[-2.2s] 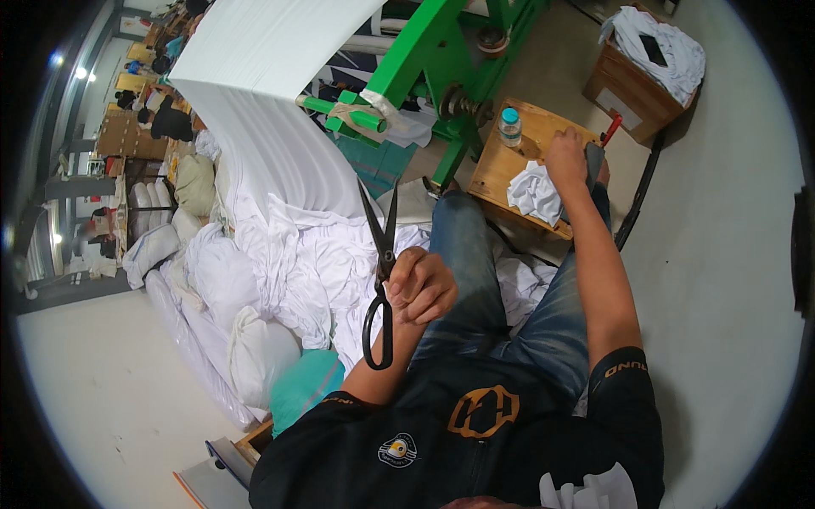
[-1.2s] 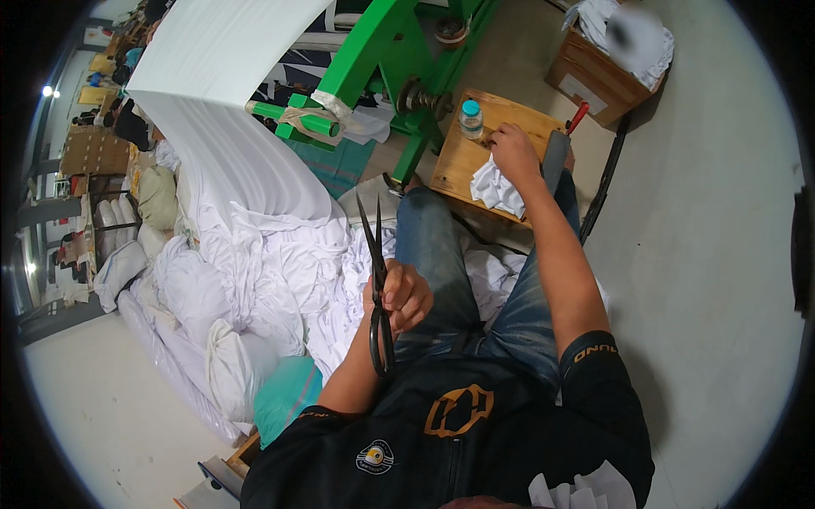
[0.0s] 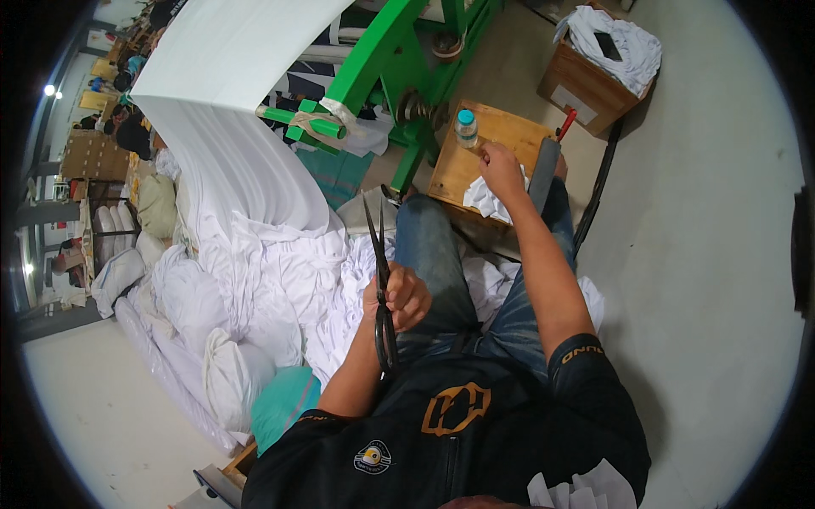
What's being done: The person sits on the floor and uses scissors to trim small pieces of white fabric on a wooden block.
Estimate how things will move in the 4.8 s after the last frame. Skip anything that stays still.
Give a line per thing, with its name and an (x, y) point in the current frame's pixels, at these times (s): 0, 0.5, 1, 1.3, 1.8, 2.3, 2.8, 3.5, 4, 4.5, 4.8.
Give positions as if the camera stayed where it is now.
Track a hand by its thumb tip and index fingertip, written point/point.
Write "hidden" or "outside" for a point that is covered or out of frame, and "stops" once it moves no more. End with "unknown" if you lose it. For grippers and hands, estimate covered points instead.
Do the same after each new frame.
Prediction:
black metal scissors: (382, 272) (376, 279) (382, 290) (395, 279) (424, 274) (428, 283) (381, 266) (333, 308) (330, 287) (317, 301) (345, 322)
small metal screw: hidden (485, 148) (475, 219) (462, 285) (459, 283) hidden hidden hidden hidden (377, 275) (377, 328)
long white fabric sheet: (204, 107) (204, 107) (204, 107) (204, 107) (204, 107) (204, 107) (204, 107) (192, 106) (183, 106) (178, 128) (178, 128)
left hand: (370, 273)/(388, 300) (362, 277)/(381, 305) (372, 286)/(389, 308) (383, 281)/(416, 291) (422, 290)/(451, 267) (418, 289)/(443, 295) (369, 273)/(399, 260) (321, 313)/(350, 301) (317, 296)/(349, 281) (309, 310)/(341, 306) (324, 327)/(361, 330)
right hand: (484, 159)/(485, 155) (482, 153)/(481, 146) (490, 222)/(479, 204) (471, 296)/(467, 275) (470, 286)/(474, 277) (464, 281)/(468, 273) (424, 233)/(425, 226) (283, 165)/(294, 161) (304, 162)/(314, 157) (383, 280)/(384, 267) (389, 332)/(385, 318)

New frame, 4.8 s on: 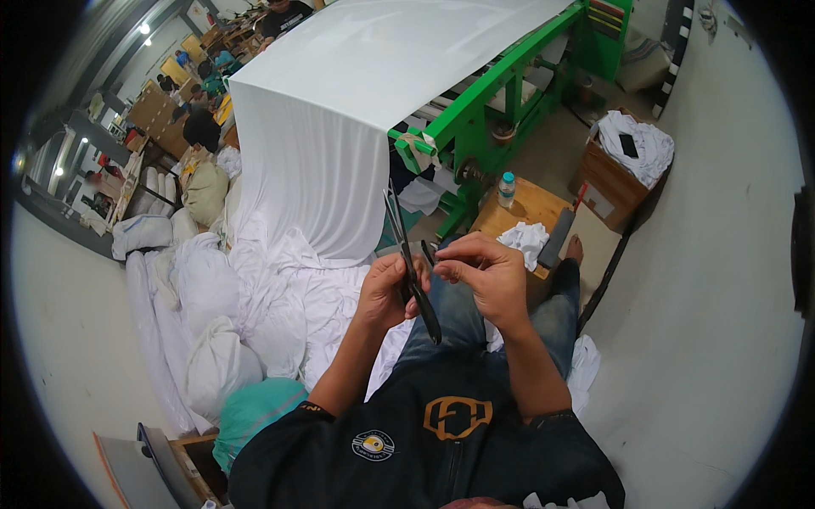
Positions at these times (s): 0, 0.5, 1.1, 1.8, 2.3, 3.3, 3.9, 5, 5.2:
black metal scissors: (407, 261) (430, 280) (438, 275) (423, 271) (406, 285) (417, 277) (414, 274) (426, 255) (427, 253)
left hand: (392, 258)/(415, 274) (419, 284)/(437, 295) (428, 281)/(445, 293) (408, 271)/(425, 293) (397, 292)/(400, 316) (403, 272)/(419, 292) (400, 267)/(421, 284) (419, 256)/(438, 257) (418, 255)/(437, 257)
right hand: (443, 264)/(444, 252) (438, 283)/(436, 269) (446, 277)/(450, 264) (441, 276)/(441, 262) (429, 295)/(429, 282) (434, 275)/(438, 266) (458, 260)/(457, 251) (449, 265)/(450, 256) (447, 263)/(450, 255)

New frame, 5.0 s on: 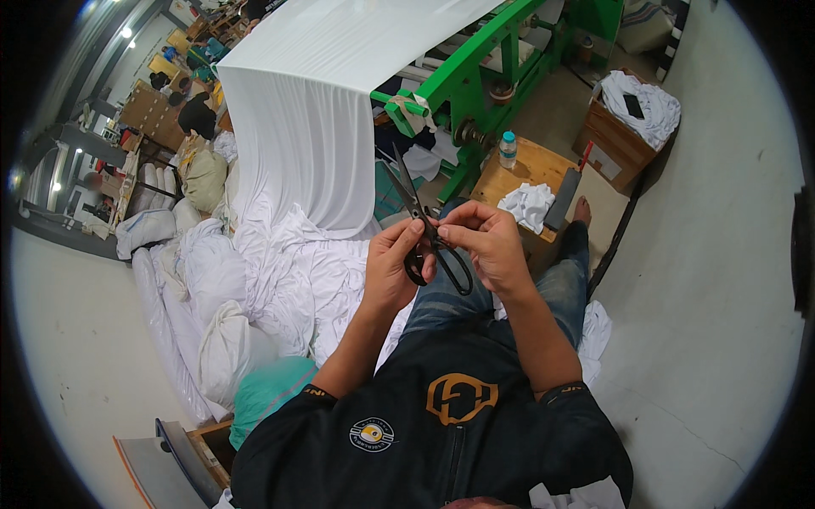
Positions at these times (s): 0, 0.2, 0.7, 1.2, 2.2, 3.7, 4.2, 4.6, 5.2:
black metal scissors: (422, 220) (422, 219) (422, 216) (426, 223) (422, 229) (443, 220) (439, 210) (423, 214) (419, 235)
small metal screw: (436, 225) (435, 222) (435, 219) (441, 229) (436, 228) (459, 237) (454, 218) (481, 200) (454, 237)
left hand: (413, 222)/(435, 223) (412, 222)/(434, 222) (408, 217)/(432, 221) (412, 224)/(437, 228) (402, 223)/(426, 226) (440, 227)/(452, 233) (437, 218)/(446, 217) (419, 215)/(433, 211) (410, 239)/(426, 247)
right hand: (446, 230)/(446, 221) (444, 228)/(447, 220) (448, 223)/(447, 214) (454, 226)/(453, 216) (453, 237)/(454, 226) (467, 251)/(466, 231) (462, 228)/(461, 213) (488, 206)/(489, 193) (463, 240)/(463, 231)

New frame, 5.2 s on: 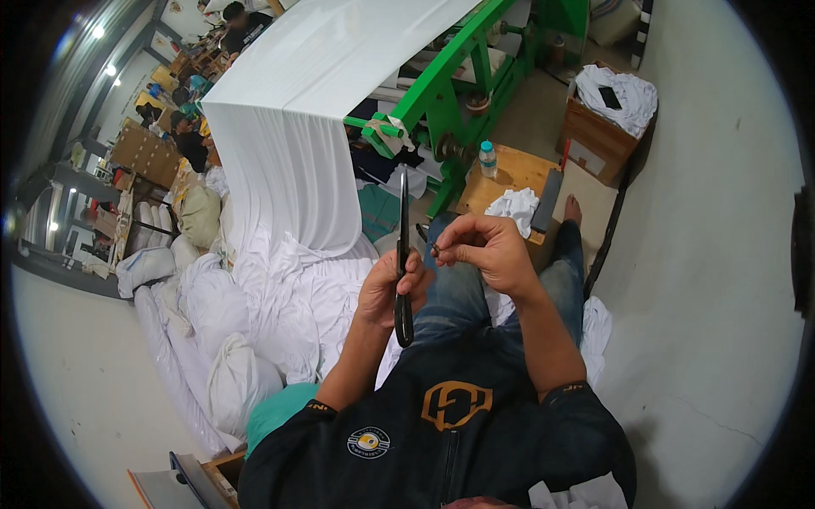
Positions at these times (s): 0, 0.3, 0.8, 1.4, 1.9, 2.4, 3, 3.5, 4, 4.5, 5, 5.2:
black metal scissors: (402, 252) (420, 257) (431, 263) (431, 235) (429, 228) (431, 225) (426, 221) (435, 231) (433, 233) (421, 229) stops
left hand: (393, 257)/(410, 263) (407, 266)/(423, 278) (414, 264)/(432, 282) (426, 242)/(440, 246) (432, 243)/(439, 242) (426, 239)/(418, 216) (419, 235)/(418, 218) (427, 243)/(429, 235) (420, 235)/(428, 238) (409, 231)/(417, 230) (417, 239)/(422, 223) (418, 235)/(417, 218)
right hand: (445, 252)/(444, 243) (446, 263)/(443, 255) (451, 255)/(448, 244) (444, 225)/(434, 220) (439, 230)/(427, 222) (440, 227)/(430, 218) (438, 231)/(450, 211) (437, 237)/(452, 224) (426, 245)/(445, 234) (436, 239)/(440, 235) (439, 236)/(443, 233) (431, 233)/(437, 232)

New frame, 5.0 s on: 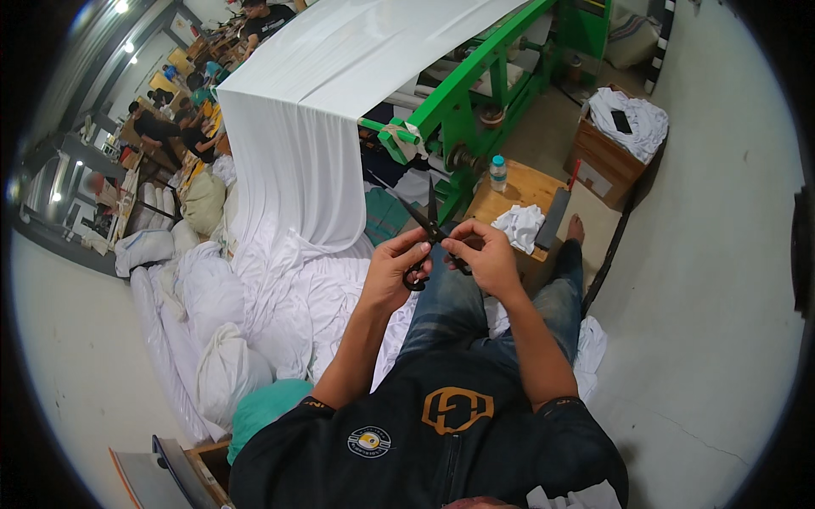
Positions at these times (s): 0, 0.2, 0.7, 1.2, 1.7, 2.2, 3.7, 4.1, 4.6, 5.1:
black metal scissors: (434, 235) (430, 233) (429, 248) (434, 255) (433, 241) (455, 239) (447, 251) (454, 239) (459, 244) (460, 241)
left hand: (425, 246)/(430, 231) (425, 242)/(426, 226) (424, 253)/(427, 244) (441, 256)/(441, 251) (434, 244)/(434, 238) (453, 242)/(452, 231) (445, 251)/(446, 246) (453, 244)/(450, 233) (457, 253)/(455, 239) (455, 254)/(453, 239)
right hand: (446, 245)/(450, 243) (438, 242)/(445, 241) (499, 219)/(508, 214) (522, 193)/(524, 192) (503, 192)/(503, 192) (466, 236)/(466, 233) (526, 196)/(527, 195) (462, 241)/(465, 232) (466, 247)/(467, 239) (464, 249)/(468, 243)

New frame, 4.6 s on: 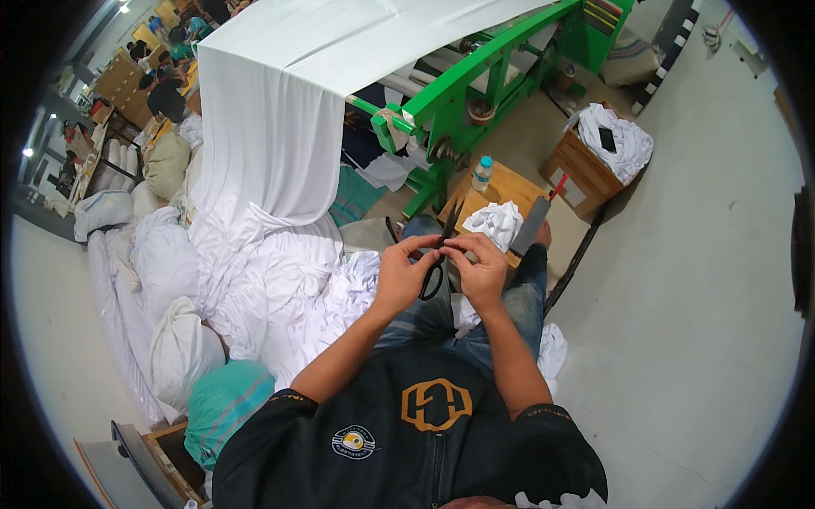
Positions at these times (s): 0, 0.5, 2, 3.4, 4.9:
right hand: (450, 249)/(452, 242) (447, 251)/(452, 246) (446, 258)/(455, 255) (454, 257)/(454, 260) (449, 261)/(456, 262)

